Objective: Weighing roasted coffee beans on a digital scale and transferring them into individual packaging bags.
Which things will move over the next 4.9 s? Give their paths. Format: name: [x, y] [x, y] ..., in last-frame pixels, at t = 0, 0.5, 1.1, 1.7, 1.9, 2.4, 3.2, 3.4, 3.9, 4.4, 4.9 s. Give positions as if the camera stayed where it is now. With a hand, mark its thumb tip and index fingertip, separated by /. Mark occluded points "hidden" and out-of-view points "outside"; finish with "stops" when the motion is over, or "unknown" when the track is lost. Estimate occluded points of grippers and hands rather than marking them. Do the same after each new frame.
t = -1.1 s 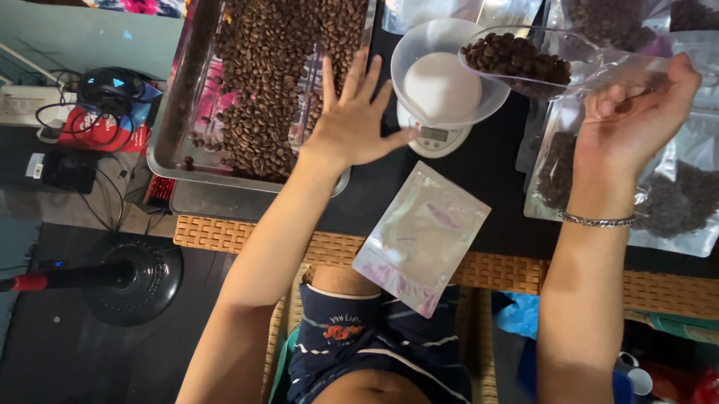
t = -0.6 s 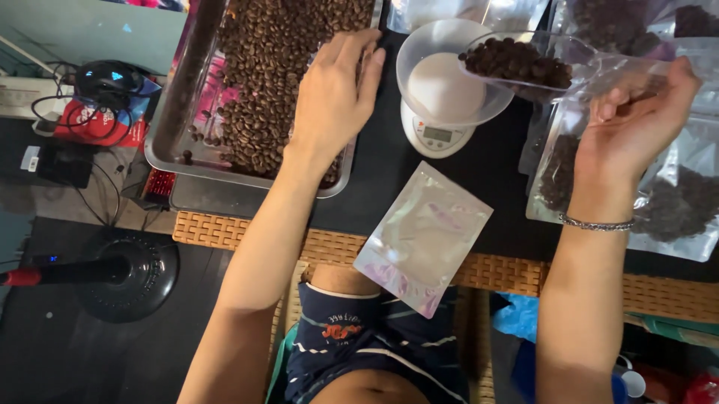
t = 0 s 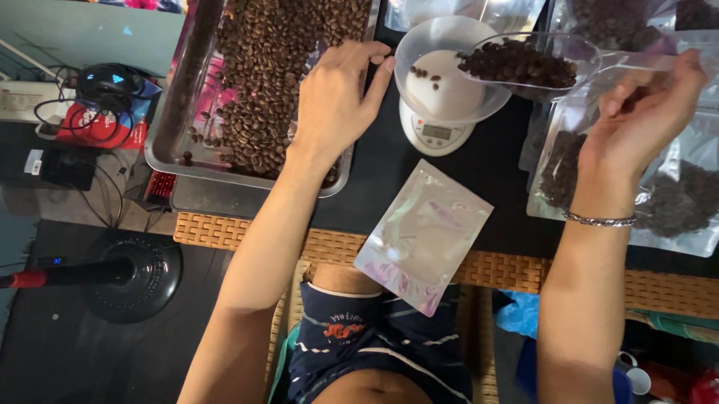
clear plastic scoop: [550, 64] [547, 62] [550, 65] [566, 69] [568, 68] [569, 76] [578, 70] [569, 65] [562, 58] [540, 64] [559, 64]
right hand: [686, 70]/[644, 83] [677, 63]/[638, 89] [679, 65]/[639, 86] [696, 70]/[662, 92] [705, 71]/[665, 93] [708, 69]/[666, 95] [715, 73]/[671, 98] [707, 66]/[669, 84] [694, 63]/[657, 86] [669, 60]/[648, 72] [687, 65]/[662, 81]

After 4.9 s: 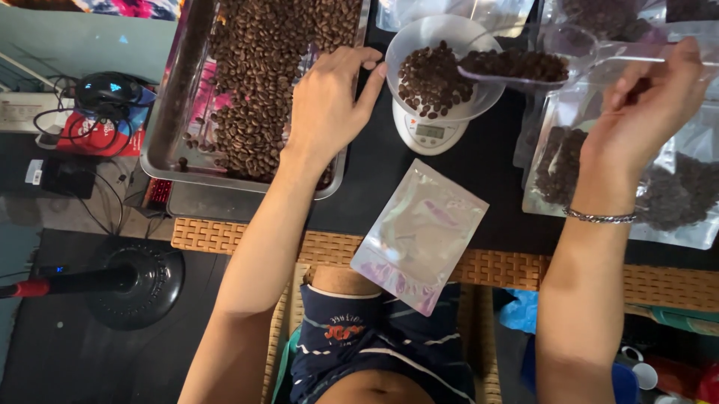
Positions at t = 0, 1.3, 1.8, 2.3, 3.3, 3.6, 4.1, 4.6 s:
clear plastic scoop: [550, 58] [552, 66] [561, 66] [564, 60] [532, 62] [549, 57] [553, 55] [424, 43]
left hand: [382, 69]/[378, 57] [383, 68]/[379, 56] [382, 69]/[379, 57] [382, 68]/[378, 59] [382, 69]/[378, 60] [383, 68]/[378, 58] [382, 69]/[378, 58] [365, 51]/[376, 27]
right hand: [679, 56]/[655, 72] [687, 58]/[646, 86] [692, 61]/[666, 86] [700, 59]/[670, 80] [661, 48]/[672, 30] [681, 55]/[659, 72] [693, 56]/[661, 78] [502, 94]/[489, 65]

